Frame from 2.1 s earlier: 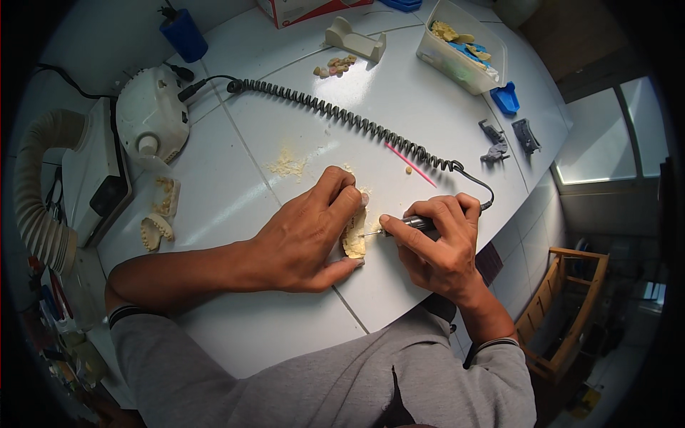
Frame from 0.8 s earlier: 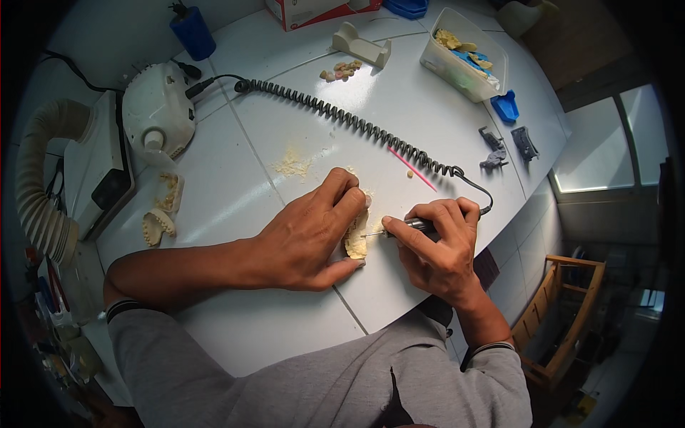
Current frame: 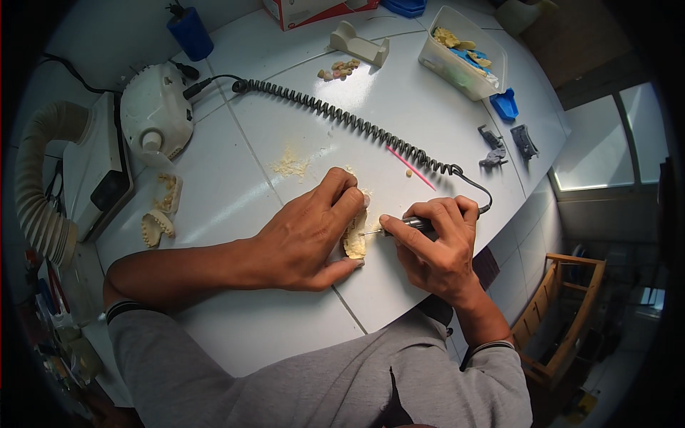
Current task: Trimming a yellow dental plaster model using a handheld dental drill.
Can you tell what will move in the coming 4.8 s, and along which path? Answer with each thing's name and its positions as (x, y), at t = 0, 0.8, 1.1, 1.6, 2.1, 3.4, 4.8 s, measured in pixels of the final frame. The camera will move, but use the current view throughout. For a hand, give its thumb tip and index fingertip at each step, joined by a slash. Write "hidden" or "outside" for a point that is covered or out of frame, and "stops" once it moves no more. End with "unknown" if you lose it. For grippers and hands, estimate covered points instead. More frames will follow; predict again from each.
yellow dental plaster model: (354, 234) (354, 235) (354, 234) (353, 234) (354, 234) (331, 185) (350, 196)
handheld dental drill with coiled cord: (421, 225) (420, 226) (421, 225) (421, 226) (423, 226) (433, 207) (433, 213)
left hand: (350, 261)/(356, 203) (351, 262)/(358, 203) (352, 261)/(355, 203) (350, 261)/(354, 203) (352, 262)/(357, 203) (325, 212)/(341, 168) (338, 233)/(356, 162)
right hand: (398, 240)/(383, 219) (398, 241)/(383, 221) (399, 240)/(383, 220) (399, 242)/(384, 220) (403, 242)/(387, 221) (410, 215)/(410, 193) (409, 223)/(408, 201)

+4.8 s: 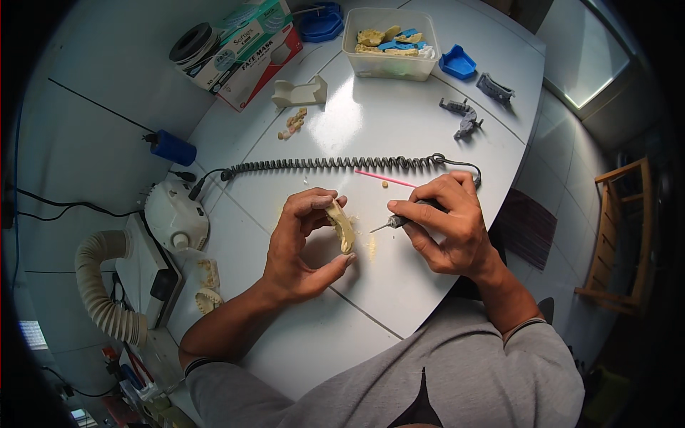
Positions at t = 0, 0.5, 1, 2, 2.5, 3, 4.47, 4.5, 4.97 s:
yellow dental plaster model: (341, 226) (340, 224) (338, 229) (341, 231) (347, 235) (349, 233) (354, 246) stops
handheld dental drill with coiled cord: (424, 209) (424, 208) (424, 208) (423, 207) (418, 211) (421, 211) (410, 221) stops
left hand: (348, 259)/(330, 198) (346, 258)/(323, 193) (343, 255)/(332, 193) (351, 258)/(338, 196) (355, 262)/(346, 203) (356, 262)/(347, 200) (357, 278)/(360, 213) stops
right hand: (408, 227)/(393, 209) (407, 227)/(393, 209) (408, 227)/(394, 208) (406, 226)/(393, 206) (395, 235)/(385, 208) (399, 233)/(388, 206) (392, 247)/(380, 227) stops

